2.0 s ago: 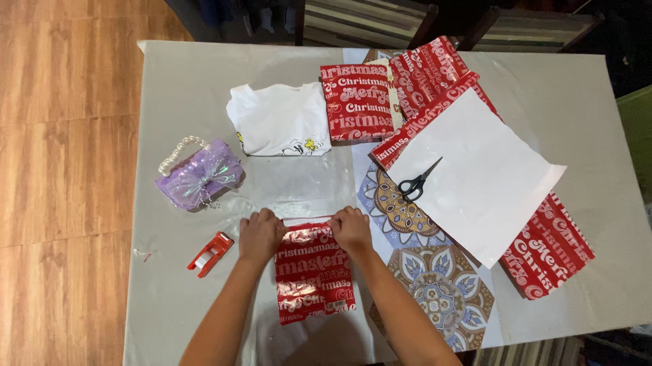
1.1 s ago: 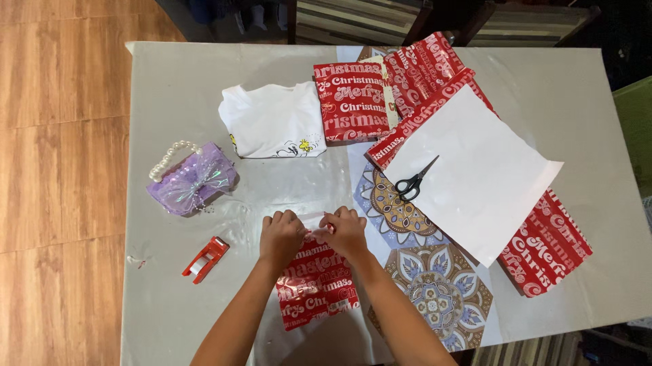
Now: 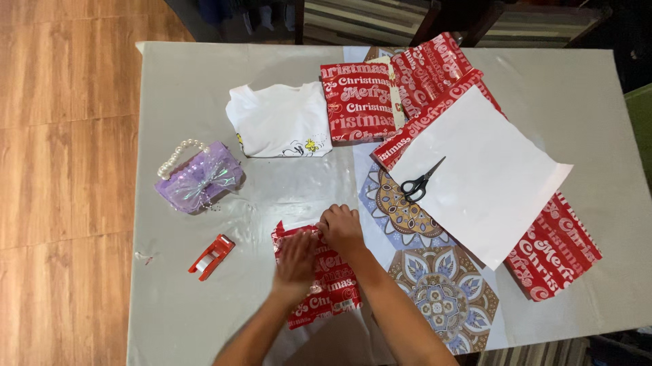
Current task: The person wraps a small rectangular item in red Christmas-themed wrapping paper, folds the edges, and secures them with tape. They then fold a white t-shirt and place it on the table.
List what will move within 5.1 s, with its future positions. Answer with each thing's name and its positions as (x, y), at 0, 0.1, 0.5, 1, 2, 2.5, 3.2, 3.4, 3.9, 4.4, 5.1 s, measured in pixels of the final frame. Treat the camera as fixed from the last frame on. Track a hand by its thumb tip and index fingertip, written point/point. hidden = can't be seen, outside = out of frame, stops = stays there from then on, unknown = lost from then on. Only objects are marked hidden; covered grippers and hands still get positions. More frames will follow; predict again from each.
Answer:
left hand: (302, 258)/(312, 232) (321, 263)/(313, 236) (319, 266)/(310, 237) (319, 267)/(310, 238) (323, 254)/(313, 231) (322, 256)/(315, 233) (325, 255)/(316, 229) (319, 262)/(314, 233) (302, 265)/(296, 247) (286, 251)/(291, 220) (298, 252)/(293, 227)
right hand: (317, 224)/(324, 222) (318, 224)/(324, 224) (318, 226)/(324, 225) (318, 224)/(325, 225) (334, 223)/(339, 221) (332, 223)/(338, 222) (342, 222)/(340, 221) (312, 245)/(316, 229) (304, 252)/(306, 230) (307, 257)/(310, 232) (316, 251)/(318, 227)

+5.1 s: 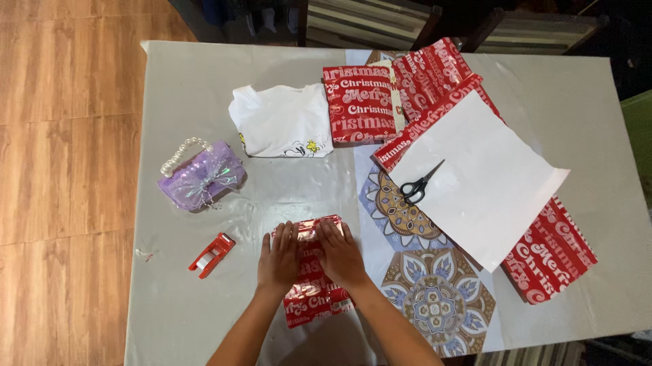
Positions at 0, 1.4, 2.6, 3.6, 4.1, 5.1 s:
left hand: (299, 249)/(295, 224) (312, 255)/(306, 225) (312, 256)/(306, 225) (296, 253)/(285, 231) (294, 259)/(288, 233) (209, 271)/(199, 253)
right hand: (317, 248)/(319, 224) (326, 238)/(329, 214) (328, 232)/(325, 214) (321, 243)/(324, 220) (290, 247)/(294, 226) (220, 247)/(215, 242)

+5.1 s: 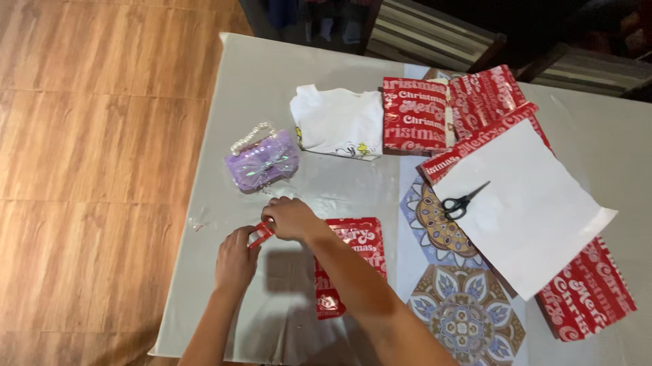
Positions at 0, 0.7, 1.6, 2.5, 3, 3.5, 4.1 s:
red tape dispenser: (258, 235) (262, 216) stops
left hand: (259, 247)/(253, 228) (251, 230)/(275, 208) (315, 242)/(322, 218) (338, 247)/(341, 224) (337, 250)/(343, 224) (342, 246)/(339, 225) (338, 248)/(327, 224)
right hand: (271, 228)/(266, 222) (297, 213)/(295, 213) (361, 207)/(346, 185) (358, 221)/(351, 212) (350, 223)/(357, 211) (346, 238)/(347, 220) (370, 237)/(375, 220)

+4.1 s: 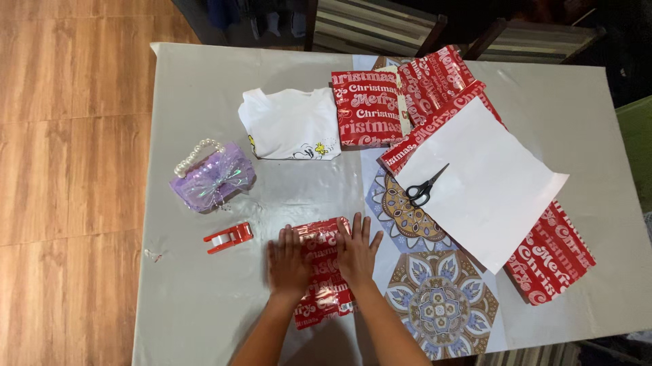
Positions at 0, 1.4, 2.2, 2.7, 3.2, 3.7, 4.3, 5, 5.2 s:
left hand: (309, 253)/(294, 231) (311, 236)/(311, 219) (308, 237)/(312, 223) (231, 253)/(226, 225) (227, 252)/(225, 232) (221, 252)/(240, 232) (310, 261)/(316, 238) (332, 252)/(322, 229) (332, 252)/(329, 226)
right hand: (339, 237)/(342, 219) (343, 237)/(359, 220) (343, 237)/(343, 221) (251, 238)/(247, 226) (248, 227)/(249, 227) (260, 230)/(258, 228) (338, 213)/(320, 196) (345, 221)/(331, 206) (345, 219)/(332, 206)

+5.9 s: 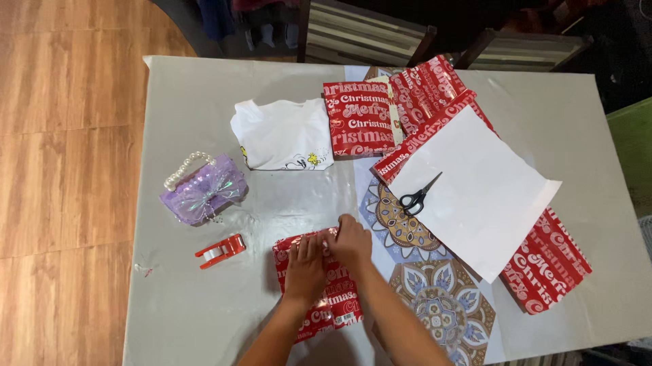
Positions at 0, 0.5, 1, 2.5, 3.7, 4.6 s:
left hand: (320, 259)/(318, 234) (281, 253)/(280, 238) (215, 262)/(209, 240) (281, 274)/(276, 251) (288, 265)/(281, 240) (302, 239)/(309, 225)
right hand: (329, 230)/(341, 220) (337, 224)/(338, 216) (234, 245)/(231, 242) (291, 234)/(280, 225) (297, 234)/(302, 229) (380, 272)/(380, 261)

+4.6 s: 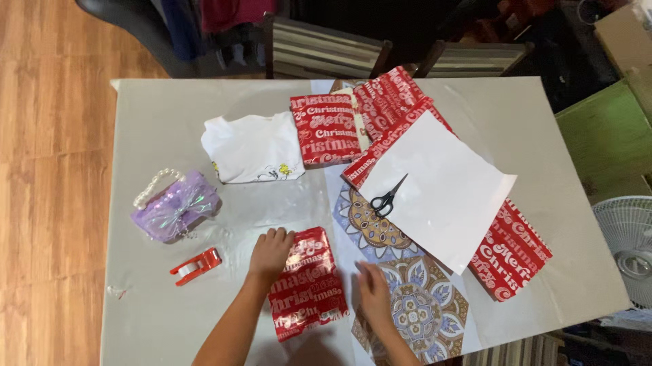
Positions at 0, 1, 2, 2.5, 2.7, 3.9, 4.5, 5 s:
red Christmas wrapping paper pouch: (307, 284) (276, 245) (288, 235) (304, 244) (308, 244) (308, 277) (311, 256) (306, 252)
left hand: (283, 250)/(289, 235) (303, 236)/(284, 220) (330, 287)/(329, 276) (244, 221)/(241, 204) (239, 220)/(250, 209) (226, 217)/(258, 216) (225, 208)/(255, 207) (212, 205)/(244, 203)
right hand: (361, 276)/(360, 266) (318, 277)/(311, 261) (301, 230)/(288, 228) (302, 223)/(288, 219) (303, 224)/(289, 220) (298, 250)/(281, 245) (309, 242)/(291, 235) (301, 235)/(282, 229)

